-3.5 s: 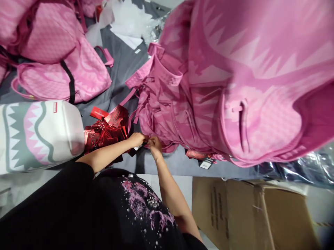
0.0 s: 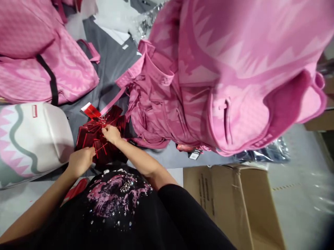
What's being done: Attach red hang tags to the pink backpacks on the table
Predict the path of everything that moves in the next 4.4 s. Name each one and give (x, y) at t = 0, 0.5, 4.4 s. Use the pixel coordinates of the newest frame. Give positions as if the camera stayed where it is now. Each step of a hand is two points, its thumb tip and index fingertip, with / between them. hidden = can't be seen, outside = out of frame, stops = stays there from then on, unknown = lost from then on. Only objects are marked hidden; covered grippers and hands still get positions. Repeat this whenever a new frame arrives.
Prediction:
red and black hang tag: (100, 151) (128, 156) (132, 144)
left hand: (93, 150)/(93, 155) (143, 143)/(145, 141) (151, 128)/(153, 129)
right hand: (100, 129)/(101, 130) (168, 142)/(170, 138) (152, 129)/(153, 130)

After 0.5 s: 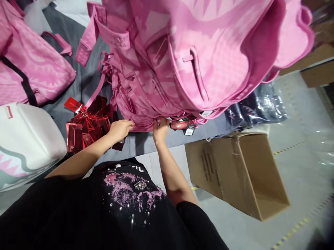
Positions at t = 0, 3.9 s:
red and black hang tag: (119, 142) (124, 132)
left hand: (131, 127)/(133, 126) (139, 113)/(142, 114)
right hand: (157, 121)/(159, 118) (141, 113)/(142, 114)

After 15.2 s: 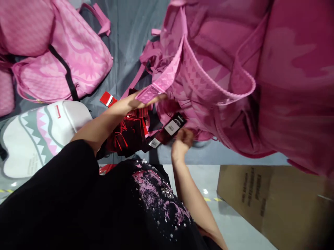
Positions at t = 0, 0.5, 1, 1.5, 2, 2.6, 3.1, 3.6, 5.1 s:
red and black hang tag: hidden hidden (128, 141) (159, 158) (178, 163) (200, 138) (205, 150) (209, 152) (210, 153)
left hand: (159, 100)/(158, 102) (124, 123)/(115, 111) (125, 113)/(121, 109) (152, 142)/(150, 138) (189, 149)/(190, 150) (201, 138)/(206, 141) (202, 145)/(205, 138) (215, 155)/(217, 155) (209, 148)/(210, 149)
right hand: (178, 128)/(177, 128) (124, 125)/(123, 127) (126, 122)/(127, 127) (171, 154)/(171, 156) (201, 156)/(198, 151) (220, 141)/(214, 140) (221, 153)/(218, 150) (223, 152)/(223, 150) (217, 145)/(214, 145)

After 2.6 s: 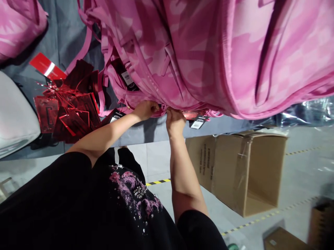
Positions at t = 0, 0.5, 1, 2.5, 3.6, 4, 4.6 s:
red and black hang tag: (154, 111) (155, 119) (159, 120) (162, 124) (160, 118) (158, 123) (159, 125)
left hand: (154, 110)/(159, 113) (153, 114)/(154, 106) (163, 122)/(166, 123) (161, 119)/(162, 119) (163, 119)/(162, 118) (161, 119)/(161, 120) (161, 116)/(161, 119)
right hand: (169, 111)/(166, 112) (168, 120)/(167, 119) (168, 117)/(170, 117) (165, 113)/(165, 115) (167, 114)/(166, 117) (163, 116)/(164, 118) (165, 113)/(164, 116)

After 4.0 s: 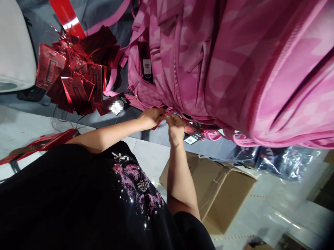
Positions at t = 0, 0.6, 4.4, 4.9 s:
left hand: (163, 117)/(162, 119) (165, 115)/(163, 118) (165, 112)/(164, 114) (164, 110)/(165, 111)
right hand: (167, 115)/(166, 118) (169, 113)/(167, 116) (166, 111)/(168, 111) (165, 109)/(168, 110)

